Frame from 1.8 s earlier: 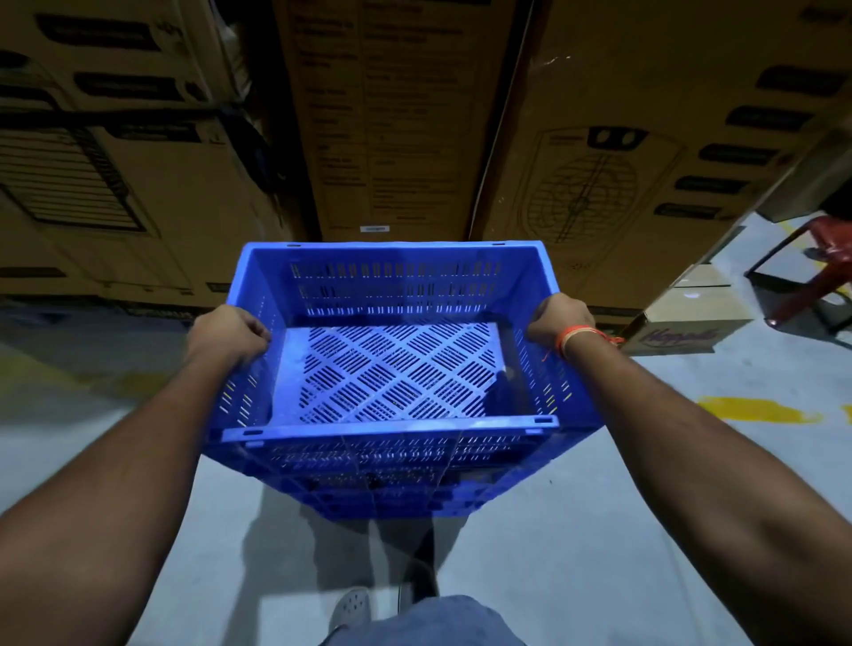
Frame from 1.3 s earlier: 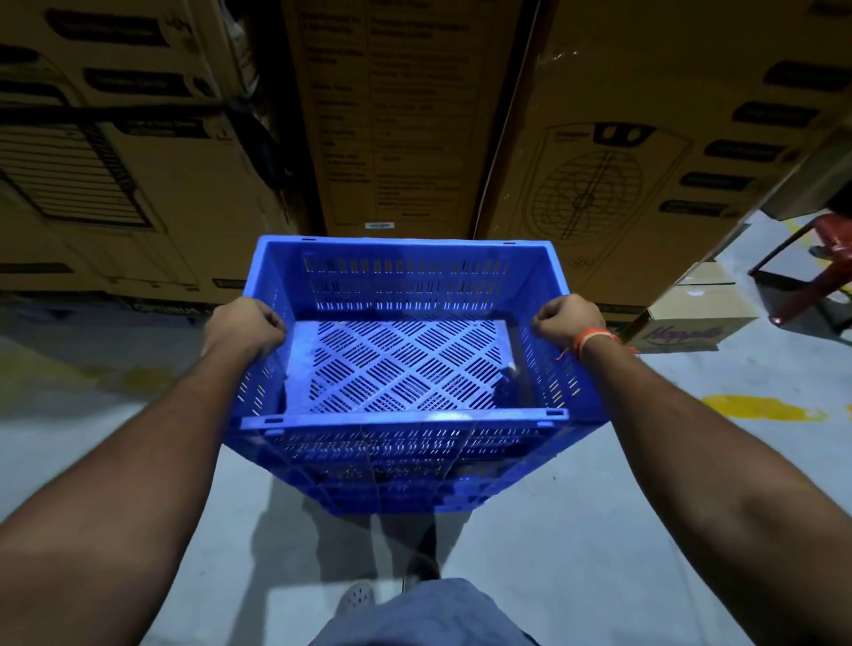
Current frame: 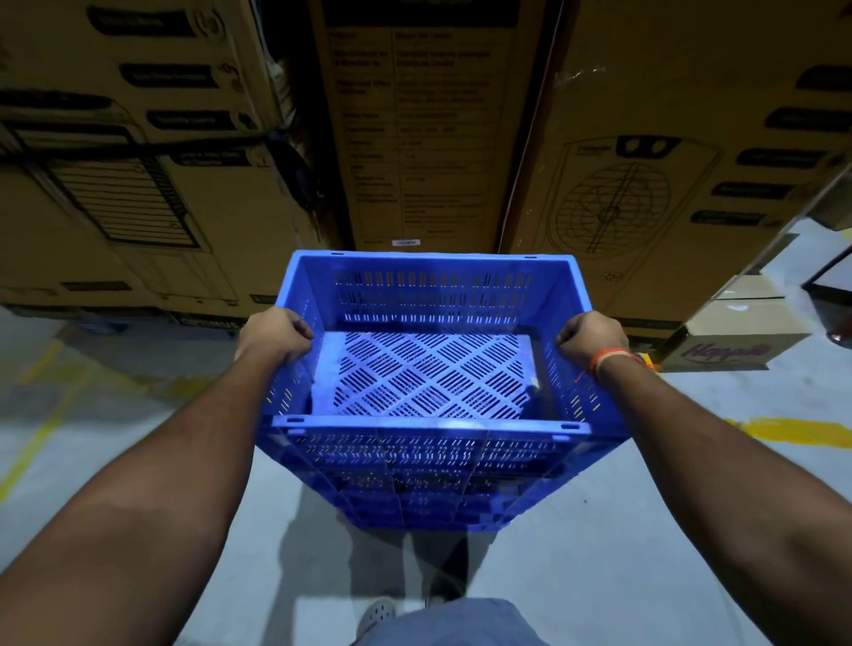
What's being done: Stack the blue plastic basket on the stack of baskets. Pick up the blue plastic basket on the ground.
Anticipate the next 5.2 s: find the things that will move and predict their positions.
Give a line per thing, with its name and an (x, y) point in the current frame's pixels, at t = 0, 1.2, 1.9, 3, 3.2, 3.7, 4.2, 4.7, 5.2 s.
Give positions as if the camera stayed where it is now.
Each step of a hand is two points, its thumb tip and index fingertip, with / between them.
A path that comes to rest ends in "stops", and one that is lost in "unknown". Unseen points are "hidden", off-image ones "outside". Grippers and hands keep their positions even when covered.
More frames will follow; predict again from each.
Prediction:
deep blue plastic basket: (433, 360) (456, 347) stops
left hand: (304, 344)/(308, 340) (363, 356)/(360, 335) outside outside outside outside outside outside outside
right hand: (563, 345)/(559, 347) (589, 391)/(593, 377) outside outside outside outside outside outside outside

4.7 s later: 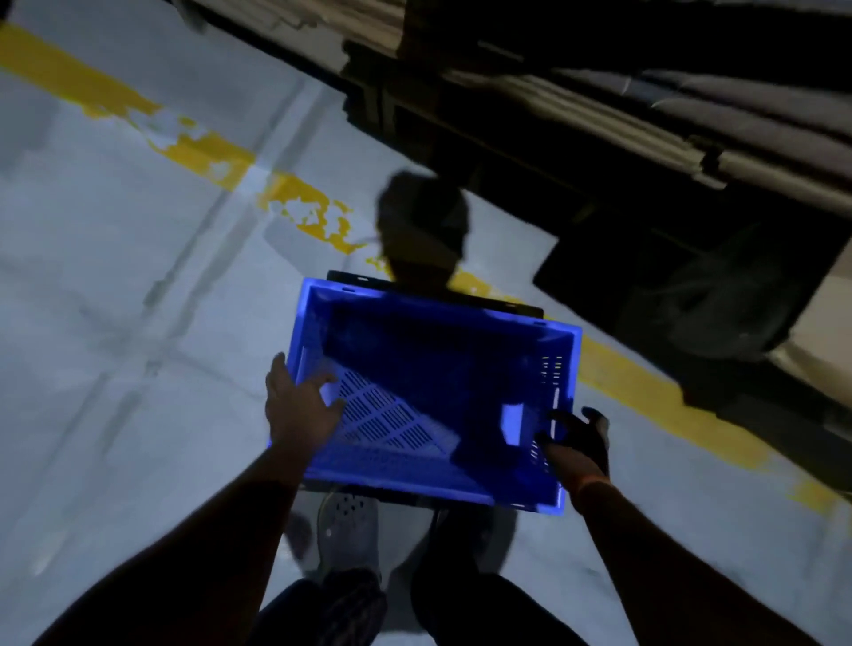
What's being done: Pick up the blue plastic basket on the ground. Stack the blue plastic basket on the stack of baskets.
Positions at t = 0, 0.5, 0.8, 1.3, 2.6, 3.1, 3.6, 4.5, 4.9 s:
shallow blue plastic basket: (433, 394) (434, 406) (455, 452) outside hidden hidden hidden hidden hidden
left hand: (338, 408)/(331, 384) (308, 388)/(318, 373) (257, 409)/(272, 385) outside unknown
right hand: (541, 440)/(553, 422) (547, 430)/(539, 413) (643, 500)/(632, 473) outside unknown

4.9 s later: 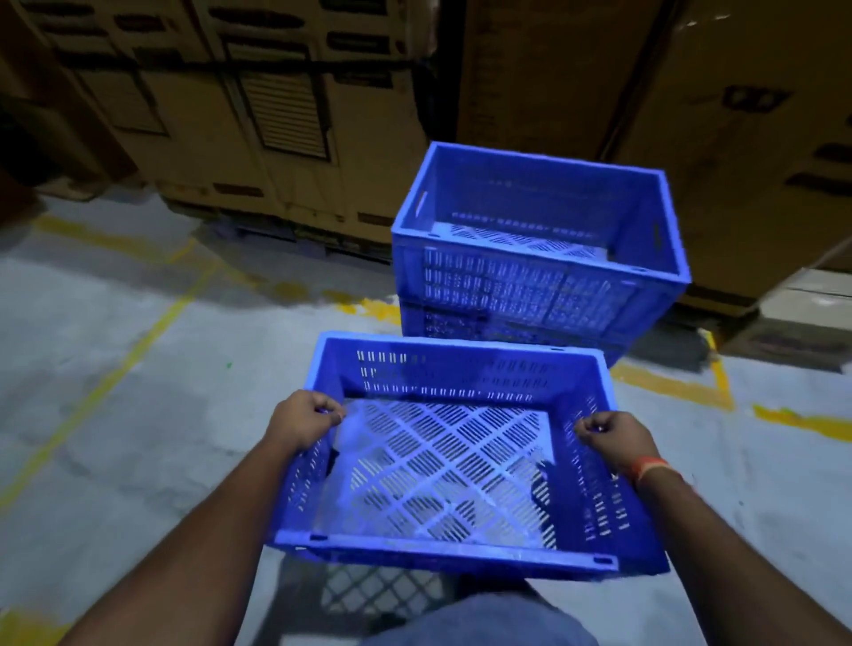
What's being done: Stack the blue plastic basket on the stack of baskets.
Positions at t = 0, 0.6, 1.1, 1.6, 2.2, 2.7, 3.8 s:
shallow blue plastic basket: (459, 456) (452, 518) (501, 359) (569, 251) (568, 171) (562, 158) (594, 139)
left hand: (339, 418)/(340, 421) (340, 419)/(338, 423) (349, 251)/(330, 259) (411, 145)/(389, 156) (449, 103)/(448, 106) (459, 97)/(454, 100) (450, 100)/(439, 105)
right hand: (580, 439)/(583, 442) (613, 526)/(614, 534) (726, 336)/(730, 341) (799, 215)/(796, 221) (730, 128)/(728, 133) (714, 114)/(716, 120) (719, 77)/(729, 83)

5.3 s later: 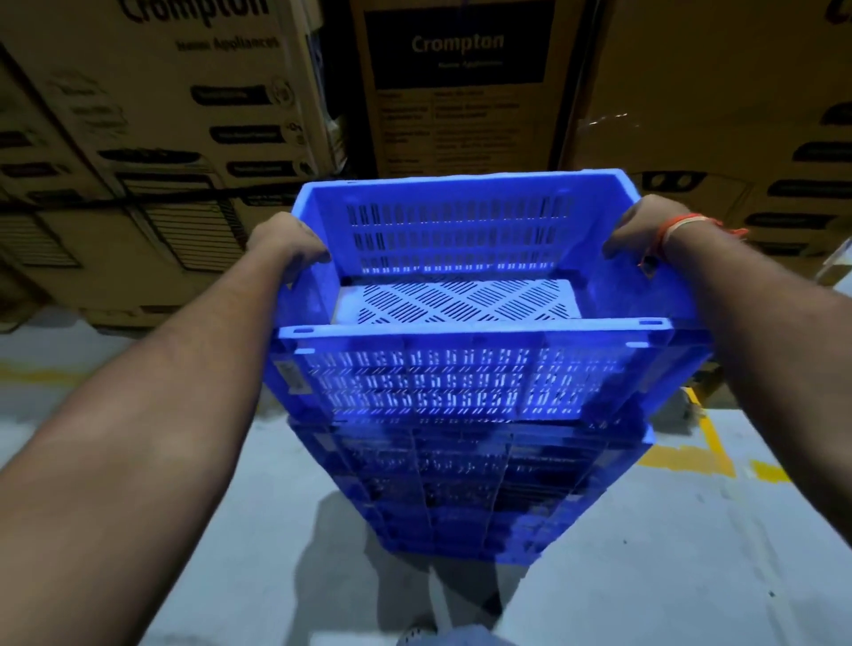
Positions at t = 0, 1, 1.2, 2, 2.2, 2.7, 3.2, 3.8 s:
left hand: (332, 256)/(322, 258) (331, 260)/(323, 259) (330, 267)/(320, 260) (329, 271)/(316, 271) (329, 272)/(315, 272) (329, 277)/(306, 271) (331, 278)/(313, 273) (340, 270)/(320, 267)
right hand: (610, 251)/(619, 251) (611, 260)/(612, 258) (614, 265)/(615, 262) (616, 267)/(620, 269) (614, 269)/(619, 268) (612, 268)/(617, 266) (612, 269)/(616, 266) (614, 272)/(628, 268)

